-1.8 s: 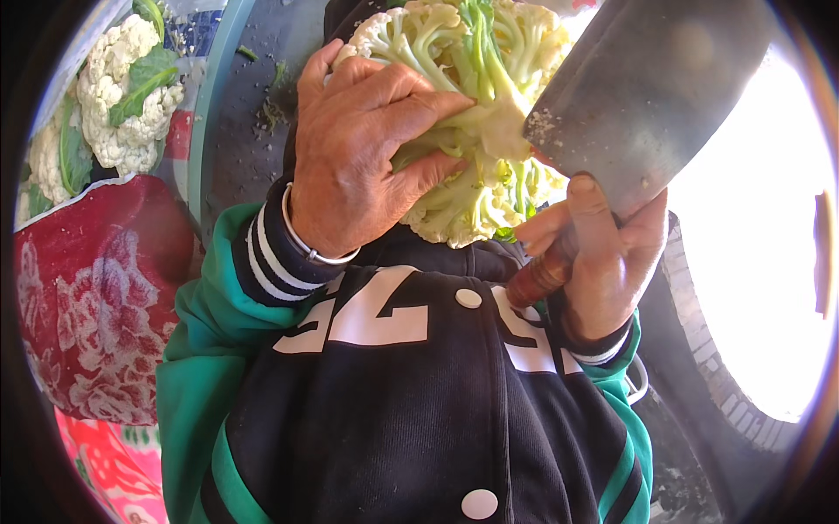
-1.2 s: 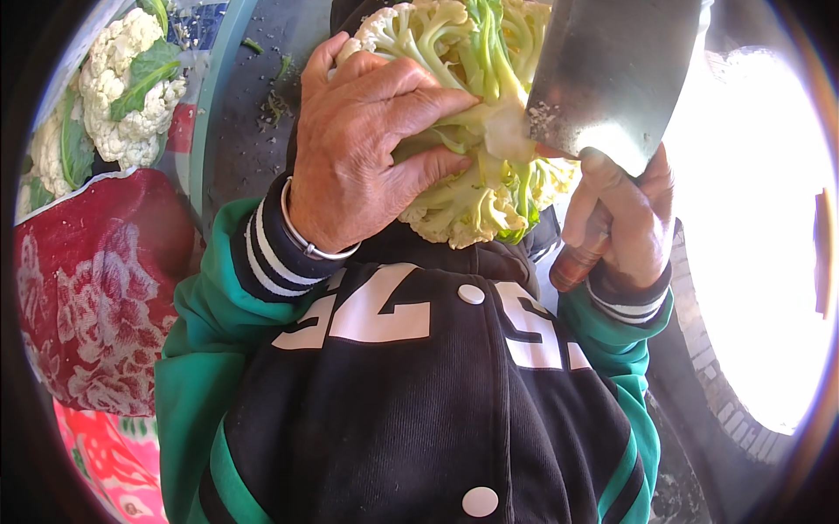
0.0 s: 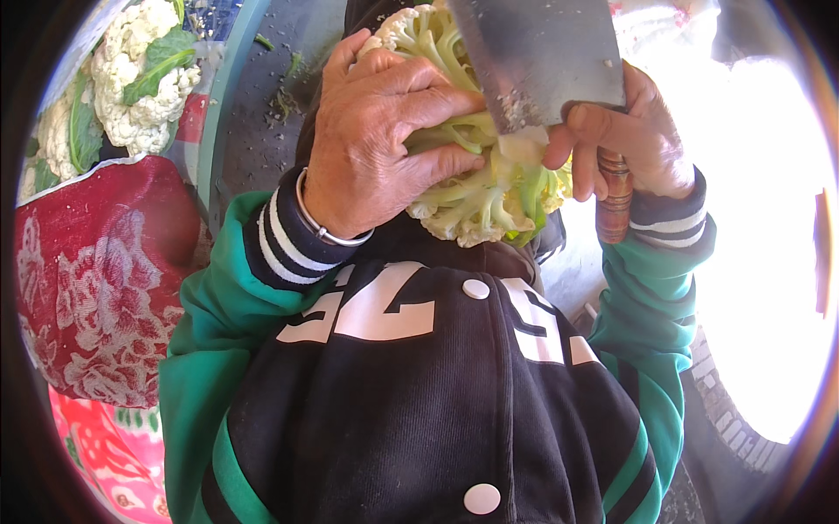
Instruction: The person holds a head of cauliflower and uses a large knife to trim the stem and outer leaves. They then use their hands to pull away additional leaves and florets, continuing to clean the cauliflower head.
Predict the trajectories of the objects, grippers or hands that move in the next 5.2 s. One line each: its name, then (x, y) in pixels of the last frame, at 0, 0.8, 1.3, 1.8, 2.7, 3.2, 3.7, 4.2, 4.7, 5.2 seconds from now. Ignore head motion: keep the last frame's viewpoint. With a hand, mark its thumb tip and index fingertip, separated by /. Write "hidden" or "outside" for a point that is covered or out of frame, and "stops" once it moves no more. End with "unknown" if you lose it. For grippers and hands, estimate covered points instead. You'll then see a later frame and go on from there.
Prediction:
cleaver with wooden handle: (553, 68) (605, 74) (576, 72) (553, 66) (518, 70) (560, 70) (553, 83) (564, 85) (557, 88) (586, 83)
left hand: (457, 156)/(472, 106) (461, 150)/(367, 17) (452, 148)/(384, 22) (462, 155)/(390, 23) (460, 158)/(397, 34) (459, 152)/(390, 23) (458, 156)/(391, 28) (450, 154)/(395, 25) (450, 154)/(390, 29) (449, 144)/(385, 22)
right hand: (571, 108)/(554, 105) (621, 123)/(588, 99) (603, 117)/(576, 121) (580, 118)/(574, 125) (558, 122)/(548, 108) (602, 115)/(568, 86) (591, 139)/(579, 133) (594, 129)/(570, 115) (599, 138)/(583, 117) (610, 119)/(581, 103)

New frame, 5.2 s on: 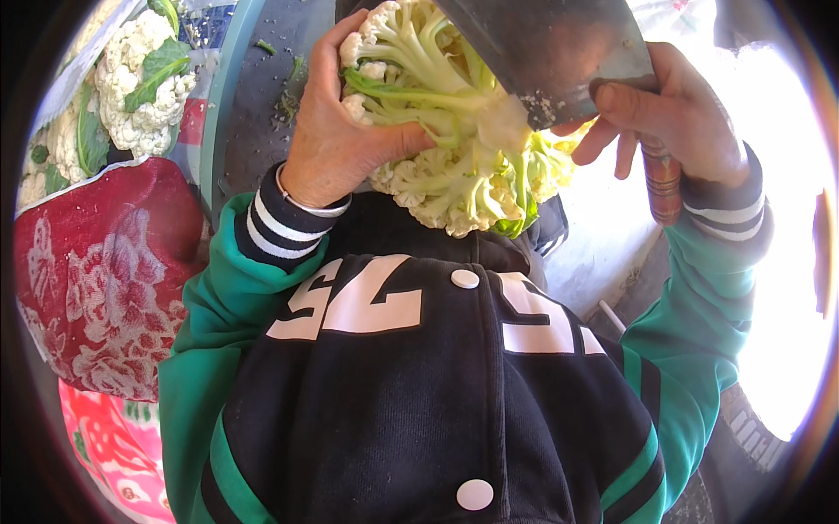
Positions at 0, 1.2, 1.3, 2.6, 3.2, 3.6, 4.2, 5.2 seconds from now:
cauliflower head with pale green stalks: (461, 114) (461, 121) (462, 123) (458, 118) (457, 119) (456, 117) (455, 119) (483, 115)
cleaver with wooden handle: (566, 59) (545, 75) (549, 79) (578, 97) (558, 90) (561, 91) (547, 83) (618, 80)
left hand: (432, 132)/(365, 19) (436, 146)/(369, 27) (438, 146)/(370, 26) (438, 143)/(366, 26) (437, 143)/(365, 26) (434, 136)/(362, 26) (432, 141)/(365, 25) (430, 127)/(428, 38)
right hand: (593, 93)/(567, 82) (567, 134)/(564, 142) (568, 138)/(566, 145) (541, 155)/(534, 150) (542, 149)/(537, 146) (542, 147)/(527, 156) (538, 144)/(537, 152) (603, 95)/(591, 110)

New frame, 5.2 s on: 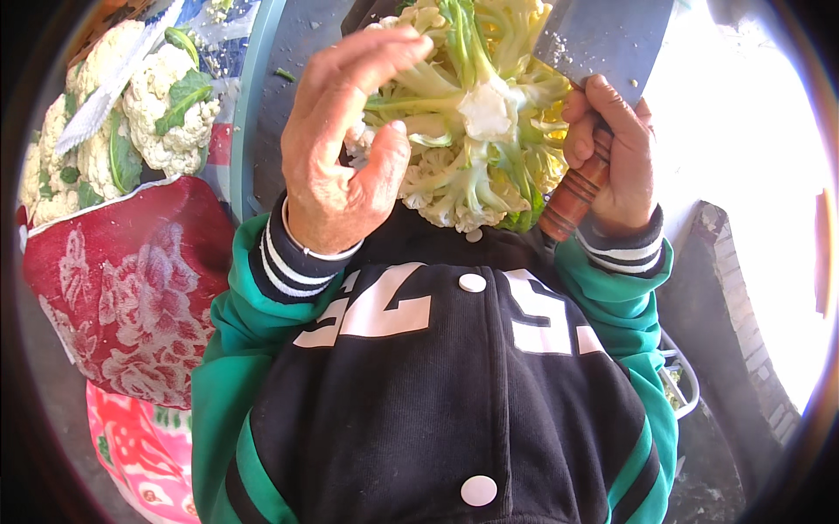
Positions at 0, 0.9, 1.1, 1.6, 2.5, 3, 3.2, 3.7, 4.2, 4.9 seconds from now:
cleaver with wooden handle: (603, 59) (615, 62) (614, 61) (610, 58) (625, 37) hidden outside (221, 4) (205, 16) (209, 9)
left hand: (424, 125)/(409, 46) (473, 141)/(486, 111) (472, 153)/(481, 139) (464, 150)/(478, 152) (264, 65)/(267, 49) (480, 126)/(455, 63) (347, 68)/(340, 46) (279, 40)/(283, 59) (258, 52)/(213, 46) (411, 133)/(397, 104)
right hand: (593, 77)/(584, 93) (590, 79)/(578, 102) (590, 80)/(577, 103) (587, 81)/(574, 104) (597, 81)/(590, 96) outside outside (414, 6)/outside (610, 49)/(599, 26) (586, 97)/(575, 80)

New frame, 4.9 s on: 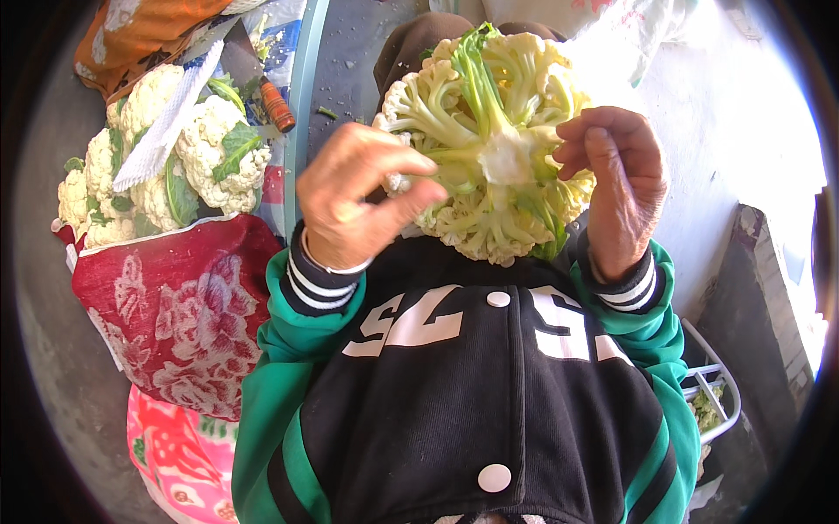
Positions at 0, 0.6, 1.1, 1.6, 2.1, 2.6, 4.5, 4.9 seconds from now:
left hand: (442, 180)/(427, 157) (462, 189)/(458, 169) (471, 166)/(458, 162) (467, 151)/(444, 155) (455, 148)/(432, 143) (342, 134)/(332, 137) (387, 161)/(374, 179) (320, 161)/(314, 158)
right hand: (594, 131)/(583, 115) (573, 138)/(571, 124) (539, 146)/(536, 113) (534, 149)/(531, 116) (535, 148)/(531, 116) (543, 151)/(541, 122) (545, 170)/(542, 132) (574, 164)/(579, 149)

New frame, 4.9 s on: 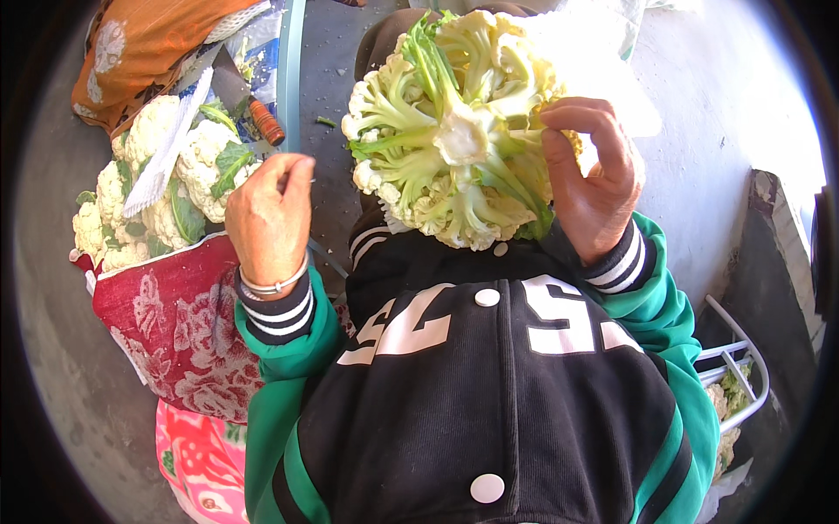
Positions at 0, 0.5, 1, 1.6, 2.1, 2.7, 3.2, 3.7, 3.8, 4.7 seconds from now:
cauliflower head with pale green stalks: (456, 128) (474, 126) (470, 127) (465, 127) (466, 125) (467, 124) (469, 123) (462, 123) stops
left hand: (304, 168)/(299, 165) (465, 80)/(466, 66) (480, 96)/(477, 93) (478, 104)/(486, 87) (477, 97)/(470, 90) (478, 99)/(464, 98) (399, 34)/(404, 55) (303, 86)/(299, 73) (375, 105)/(356, 68) (488, 206)/(459, 105)
right hand: (551, 137)/(549, 119) (540, 139)/(535, 104) (531, 142)/(523, 104) (532, 144)/(513, 104) (529, 142)/(510, 106) (521, 141)/(510, 111) (529, 138)/(518, 109) (541, 139)/(541, 116) (547, 142)/(546, 123) (514, 164)/(511, 141)

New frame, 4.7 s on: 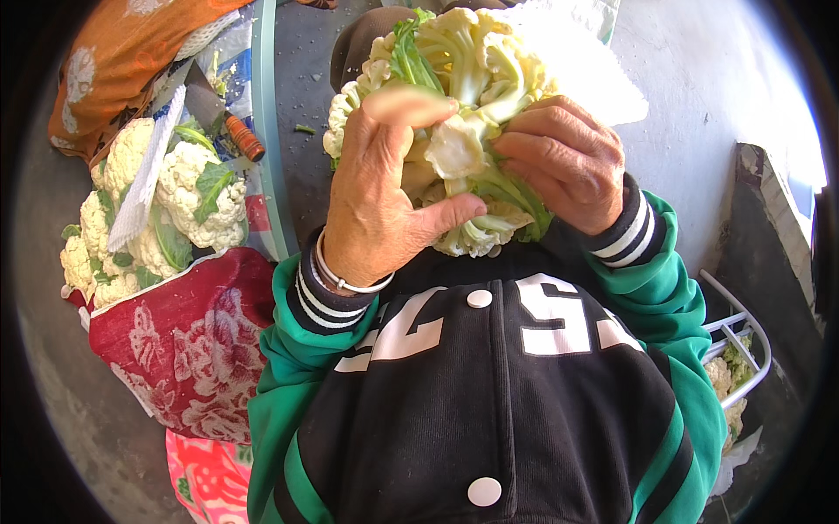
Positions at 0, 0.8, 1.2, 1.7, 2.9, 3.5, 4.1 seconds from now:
left hand: (484, 210)/(447, 108) (476, 206)/(462, 102) (481, 209)/(460, 104) (484, 211)/(449, 103) (466, 202)/(457, 103) (479, 210)/(449, 105) (463, 205)/(449, 106)
right hand: (507, 164)/(504, 142) (516, 130)/(522, 127) (521, 127)/(528, 129) (628, 97)/(631, 96) (511, 125)/(520, 134) (667, 100)/(665, 100) (579, 114)/(585, 104)

